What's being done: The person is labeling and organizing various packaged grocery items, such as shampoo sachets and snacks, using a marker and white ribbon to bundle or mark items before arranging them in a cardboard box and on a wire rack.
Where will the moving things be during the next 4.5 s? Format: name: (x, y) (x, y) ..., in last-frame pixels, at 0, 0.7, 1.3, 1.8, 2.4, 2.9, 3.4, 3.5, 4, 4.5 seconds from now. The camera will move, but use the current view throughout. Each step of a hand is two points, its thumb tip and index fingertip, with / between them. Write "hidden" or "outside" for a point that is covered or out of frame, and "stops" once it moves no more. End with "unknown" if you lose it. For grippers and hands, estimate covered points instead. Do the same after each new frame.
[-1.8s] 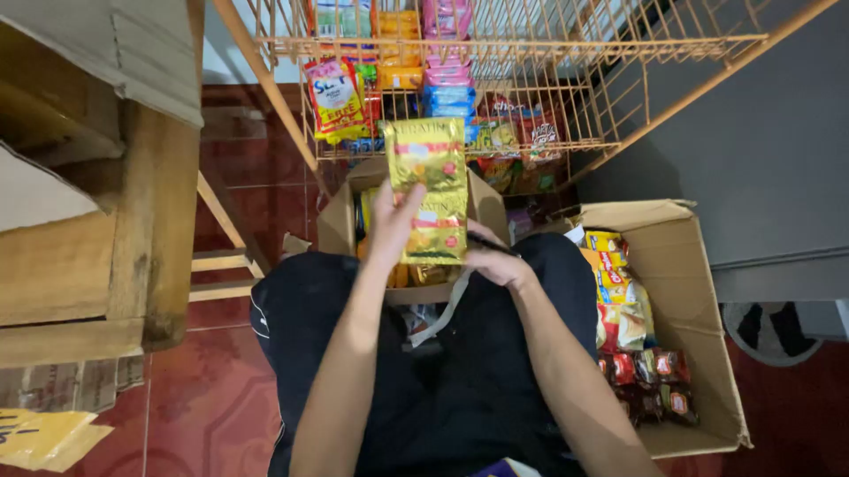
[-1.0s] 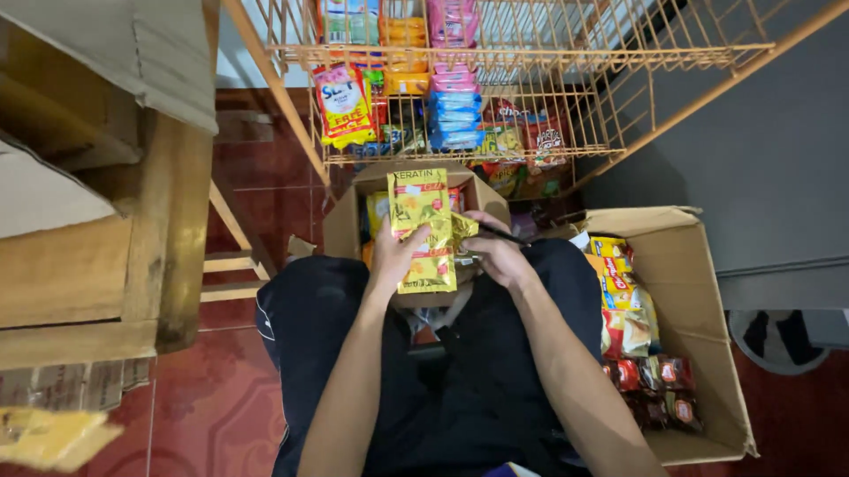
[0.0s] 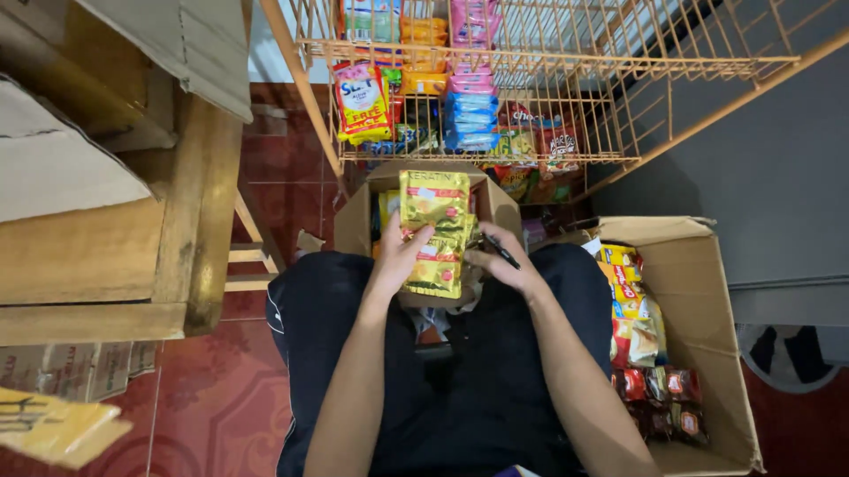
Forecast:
gold Keratin sachet strip: (435, 232) (449, 249) (493, 233) (470, 215) (486, 224) (484, 165) (478, 131) (473, 121) (480, 120) (471, 88)
black marker pen: (500, 249) (490, 222) (525, 213) (555, 206) hidden hidden hidden hidden hidden (511, 101)
left hand: (430, 229)/(425, 209) (442, 238)/(424, 218) (479, 279)/(464, 233) (417, 216)/(419, 204) (427, 184)/(426, 187) (425, 168)/(429, 157) (456, 133)/(432, 113) (448, 127)/(419, 108) (458, 113)/(445, 106) (471, 83)/(442, 53)
right hand: (467, 255)/(464, 239) (499, 212)/(474, 208) (511, 211)/(505, 200) (525, 205)/(525, 180) (520, 217)/(503, 211) (523, 180)/(511, 171) (512, 142)/(498, 140) (522, 134)/(502, 134) (502, 140)/(519, 115) (488, 105)/(503, 95)

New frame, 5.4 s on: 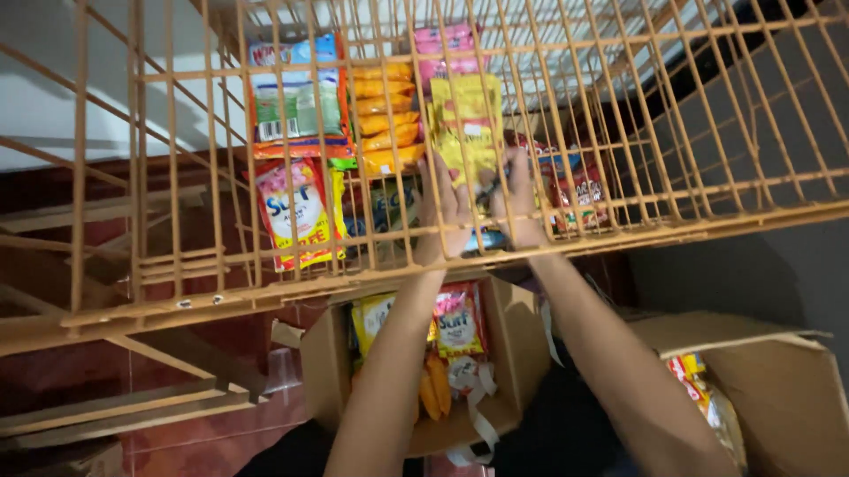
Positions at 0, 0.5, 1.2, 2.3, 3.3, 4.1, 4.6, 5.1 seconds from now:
gold Keratin sachet strip: (468, 139) (475, 165) stops
orange sachet strip: (431, 388) (431, 388) (431, 388) (431, 388) (410, 406) (405, 390) (432, 405) (406, 377)
black marker pen: (494, 186) (513, 202) (518, 312) hidden hidden (538, 403) (499, 456) (481, 444)
white label ribbon: (479, 415) (479, 415) (479, 415) (479, 415) (480, 425) (470, 418) (463, 447) (440, 429)
left hand: (464, 183)/(429, 153) (423, 228)/(397, 198) (406, 345)/(399, 323) (394, 327)/(391, 312) (411, 344)/(404, 290) (408, 388)/(398, 360) (434, 405)/(452, 399) (430, 394)/(428, 380)
right hand: (500, 180)/(497, 163) (510, 176)/(517, 182) (505, 297)/(506, 299) (436, 356)/(455, 333) (485, 358)/(481, 349) (493, 394)/(517, 388) (460, 450)/(482, 440) (461, 446)/(477, 425)

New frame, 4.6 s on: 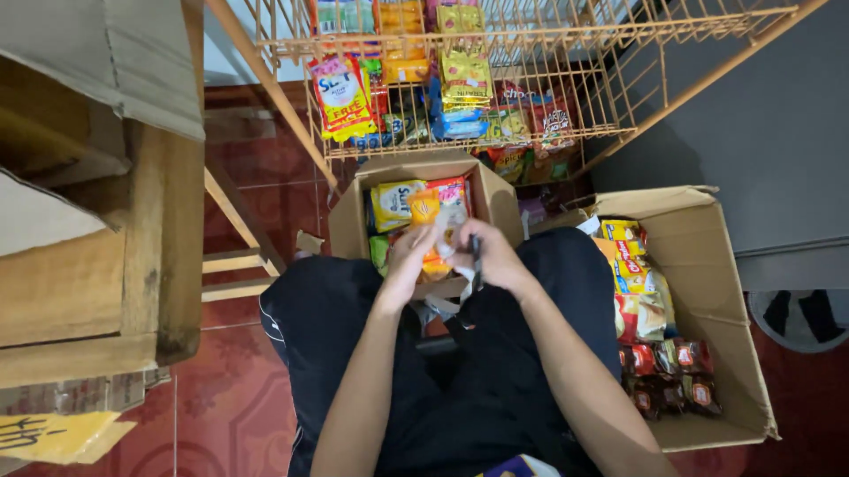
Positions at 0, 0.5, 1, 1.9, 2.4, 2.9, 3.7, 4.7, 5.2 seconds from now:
orange sachet strip: (428, 232) (410, 213) (432, 219) (427, 215) (431, 214) (393, 223) (410, 205) (394, 228) (433, 211)
black marker pen: (476, 261) (463, 254) (508, 223) (588, 211) (499, 237) (512, 233) (464, 264) (480, 240) (478, 252)
white label ribbon: (451, 238) (436, 228) (477, 212) (547, 201) (486, 225) (456, 228) (438, 226) (449, 219) (458, 239)
left hand: (429, 229)/(443, 232) (427, 225)/(425, 220) (453, 241)/(450, 238) (454, 235)/(441, 219) (447, 230)/(450, 222) (385, 210)/(384, 198) (439, 226)/(436, 220) (397, 215)/(398, 221) (458, 241)/(452, 232)
right hand: (448, 261)/(464, 249) (449, 257)/(461, 240) (483, 219)/(501, 216) (560, 201)/(584, 203) (469, 233)/(488, 233) (487, 233)/(506, 229) (444, 245)/(465, 240) (479, 226)/(488, 222) (484, 237)/(477, 229)

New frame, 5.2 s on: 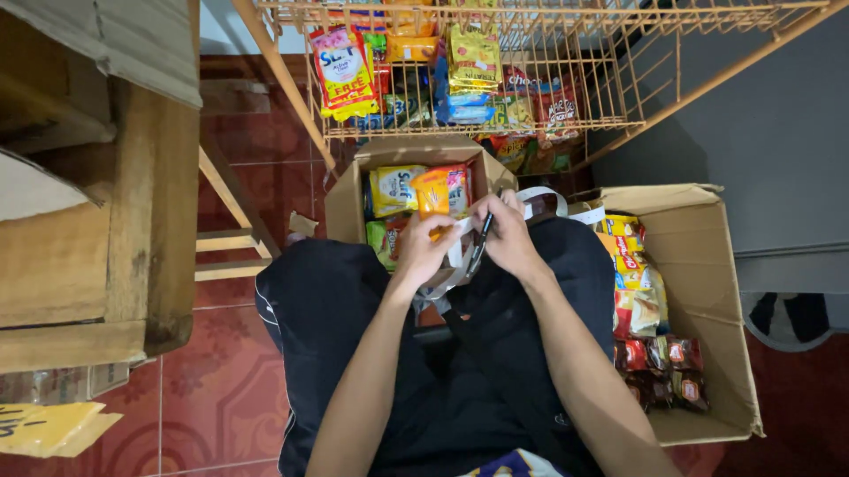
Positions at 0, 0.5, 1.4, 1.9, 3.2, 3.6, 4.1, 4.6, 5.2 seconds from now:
orange sachet strip: (432, 199) (431, 202) (445, 205) (448, 204) (458, 199) (457, 199) (449, 198) (450, 200) (454, 210)
black marker pen: (480, 242) (475, 248) (514, 232) (474, 255) (477, 233) (481, 230) (494, 219) (488, 224) (489, 212)
white label ribbon: (460, 228) (462, 217) (472, 229) (468, 256) (464, 251) (461, 256) (461, 235) (463, 235) (454, 238)
left hand: (459, 230)/(453, 221) (449, 225)/(450, 217) (462, 238)/(457, 232) (459, 246)/(458, 240) (456, 238)/(456, 240) (453, 241)/(452, 245) (446, 234)/(441, 236) (448, 234)/(445, 234) (434, 213)/(458, 215)
right hand: (487, 227)/(481, 219) (459, 225)/(483, 223) (491, 205)/(512, 210) (465, 221)/(478, 226) (468, 207)/(492, 212) (468, 206)/(489, 212) (476, 206)/(503, 193) (471, 210)/(495, 198) (471, 220)/(489, 197)

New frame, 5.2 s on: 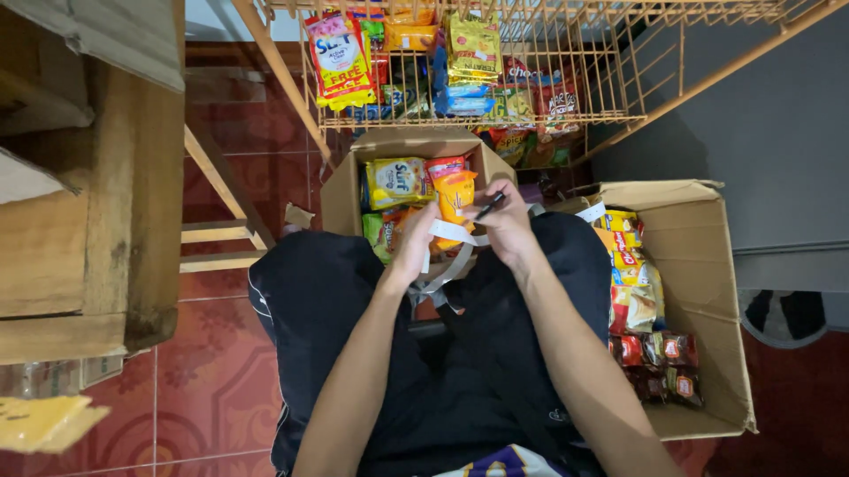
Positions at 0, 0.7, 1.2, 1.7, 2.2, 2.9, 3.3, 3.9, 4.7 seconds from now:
orange sachet strip: (454, 204) (451, 205) (449, 211) (449, 212) (449, 212) (446, 210) (446, 214) (462, 142) (406, 206)
black marker pen: (490, 207) (542, 209) (509, 221) (503, 222) (507, 222) (514, 221) (530, 217) (492, 214) (510, 227)
white label ribbon: (454, 233) (458, 225) (454, 230) (450, 228) (451, 227) (452, 224) (460, 206) (456, 263) (457, 253)
left hand: (434, 208)/(458, 210) (456, 223)/(438, 213) (455, 221)/(438, 210) (453, 221)/(436, 209) (453, 220)/(436, 210) (451, 214)/(433, 206) (447, 209)/(434, 207) (473, 155)/(450, 113) (402, 193)/(382, 157)
right hand: (471, 215)/(490, 192) (537, 189)/(499, 186) (469, 203)/(478, 217) (464, 203)/(475, 218) (467, 201)/(477, 218) (476, 200)/(475, 201) (483, 208)/(489, 203) (461, 241)/(457, 198) (456, 233)/(467, 214)

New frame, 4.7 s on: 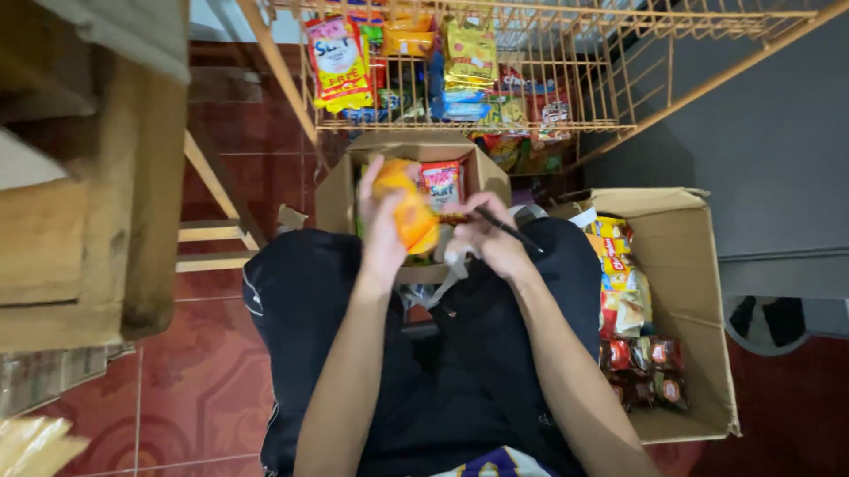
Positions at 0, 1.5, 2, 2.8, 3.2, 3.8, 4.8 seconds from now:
orange sachet strip: (406, 207) (421, 228) (422, 230) (433, 230) (435, 227) (439, 230) (445, 230)
black marker pen: (508, 229) (521, 230) (484, 255) (508, 244) (506, 230) (497, 239) (512, 237)
white label ribbon: (455, 254) (459, 225) (446, 215) (450, 211) (439, 195) (439, 201) (444, 186)
left hand: (402, 193)/(382, 158) (433, 203)/(443, 211) (438, 204)/(440, 209) (437, 202)/(448, 209) (401, 194)/(426, 184) (412, 198)/(438, 193) (430, 202)/(424, 205)
right hand: (455, 234)/(466, 215) (473, 234)/(490, 206) (448, 233)/(468, 219) (466, 217)/(479, 213) (454, 224)/(472, 210) (448, 222)/(469, 209) (454, 216)/(463, 227)

